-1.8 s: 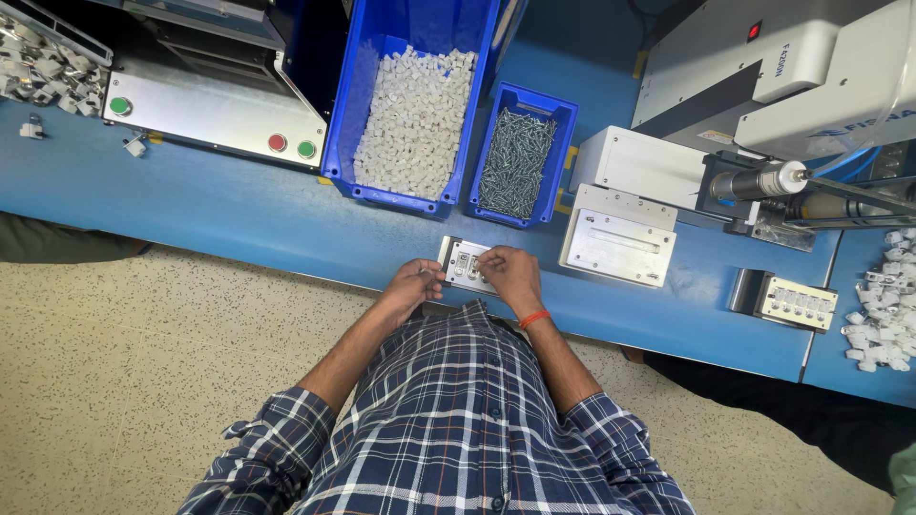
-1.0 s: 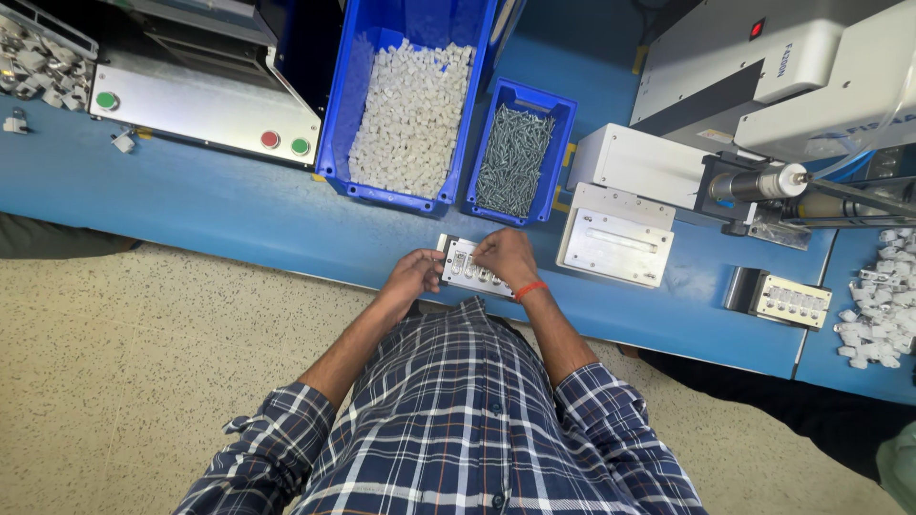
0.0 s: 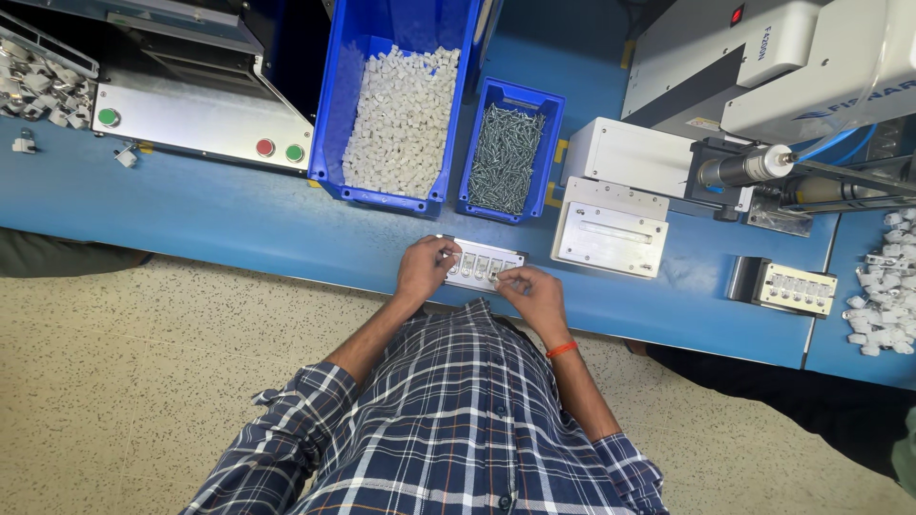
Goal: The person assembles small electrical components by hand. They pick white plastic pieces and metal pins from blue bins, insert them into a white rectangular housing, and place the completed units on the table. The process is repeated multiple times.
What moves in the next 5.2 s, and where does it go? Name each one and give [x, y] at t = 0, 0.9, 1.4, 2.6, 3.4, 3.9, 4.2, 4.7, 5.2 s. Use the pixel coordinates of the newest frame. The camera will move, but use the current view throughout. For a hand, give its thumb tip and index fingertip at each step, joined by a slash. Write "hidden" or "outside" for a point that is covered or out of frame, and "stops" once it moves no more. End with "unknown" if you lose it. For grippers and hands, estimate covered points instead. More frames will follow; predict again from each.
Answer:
handful of small white assembled components: [481, 266] [481, 266] [481, 266] [472, 259] [504, 271] [475, 252] [445, 246] [383, 238] [11, 107]
left hand: [455, 259]/[456, 250] [457, 258]/[460, 253] [458, 255]/[442, 237] [459, 255]/[459, 237] [498, 279]/[502, 259] [442, 235]/[461, 226] [437, 228]/[457, 227] [371, 218]/[379, 211] outside/[43, 122]
right hand: [498, 287]/[501, 276] [497, 292]/[500, 281] [485, 286]/[491, 272] [484, 276]/[487, 257] [520, 271]/[527, 268] [506, 258]/[516, 243] [436, 256]/[437, 236] [407, 273]/[394, 234] [473, 280]/[473, 236]

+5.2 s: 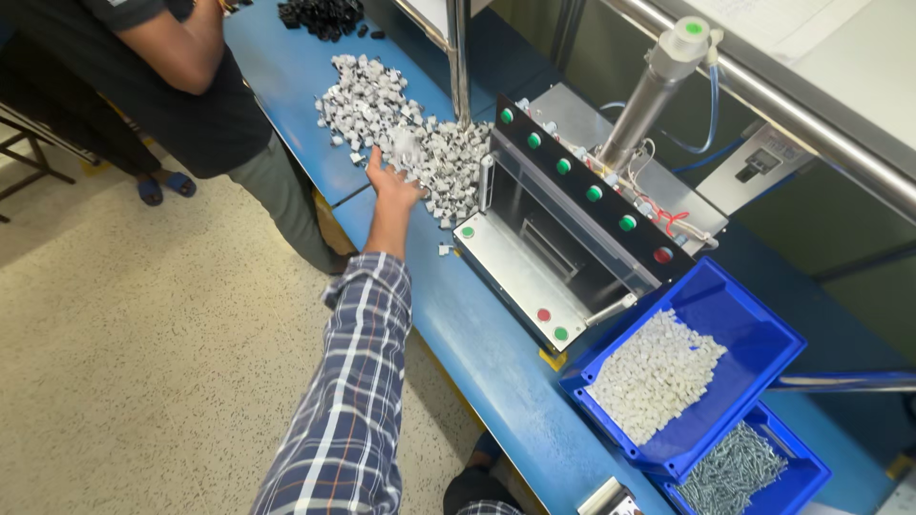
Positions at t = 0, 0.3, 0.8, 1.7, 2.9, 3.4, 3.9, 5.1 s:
white five-slot jig plate: [624, 506] [620, 496] outside outside outside stops
white five-slot jig plate: hidden hidden hidden outside outside outside outside [762, 504]
left hand: [375, 149]/[400, 159] [452, 273]/[444, 275] [569, 503]/[575, 444] [581, 445]/[598, 383] [572, 447]/[583, 385] [576, 447]/[587, 385] [575, 447]/[587, 383] [585, 431]/[587, 376]
right hand: [596, 496]/[620, 457] [598, 507]/[626, 461] outside/[635, 494] outside outside [728, 508]/[720, 509] [739, 514]/[711, 502] outside

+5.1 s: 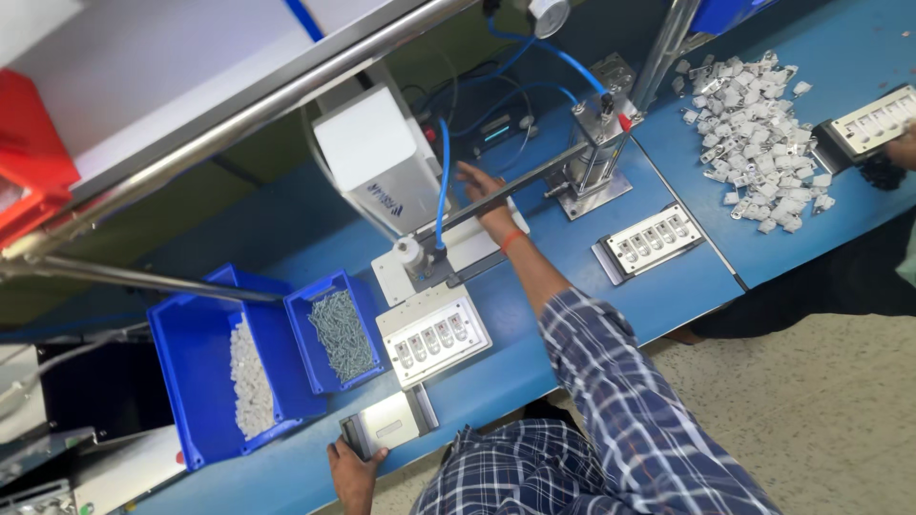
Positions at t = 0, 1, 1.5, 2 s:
left hand: [388, 447]/[341, 434] [378, 426]/[354, 406] [356, 348]/[340, 323] [354, 348]/[345, 335]
right hand: [470, 189]/[461, 166] [520, 393]/[528, 344] [516, 403]/[523, 336] [517, 408]/[522, 340]

